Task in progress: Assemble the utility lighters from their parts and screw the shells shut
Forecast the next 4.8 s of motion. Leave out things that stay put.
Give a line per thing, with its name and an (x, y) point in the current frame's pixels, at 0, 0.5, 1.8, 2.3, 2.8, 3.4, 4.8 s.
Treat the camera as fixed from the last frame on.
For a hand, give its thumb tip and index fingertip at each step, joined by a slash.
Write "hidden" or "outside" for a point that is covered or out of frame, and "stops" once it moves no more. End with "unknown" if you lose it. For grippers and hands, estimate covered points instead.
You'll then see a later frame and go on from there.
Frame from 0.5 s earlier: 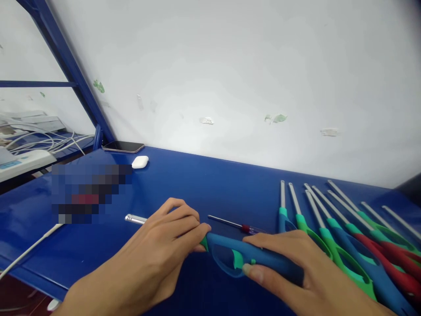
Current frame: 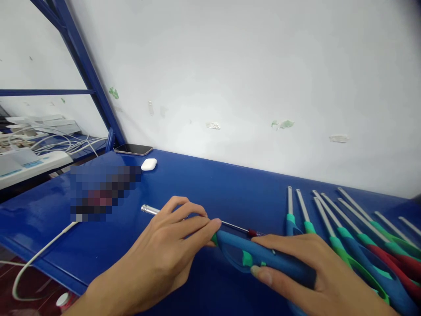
blue utility lighter with green collar: (236, 248) (254, 220) (271, 205) (262, 211) (214, 257) (219, 256) (219, 256)
small screwdriver with red and clear handle: (245, 231) (245, 231) (245, 231) (245, 231) (245, 231) (247, 230) (281, 234)
tiny metal screw: (188, 215) (188, 215) (188, 215) (188, 215) (188, 215) hidden (233, 242)
left hand: (203, 228)/(224, 226) (201, 216)/(219, 200) (199, 230)/(219, 236) (180, 208)/(199, 207) (184, 206)/(191, 205) (187, 208)/(187, 218) (221, 239)/(237, 245)

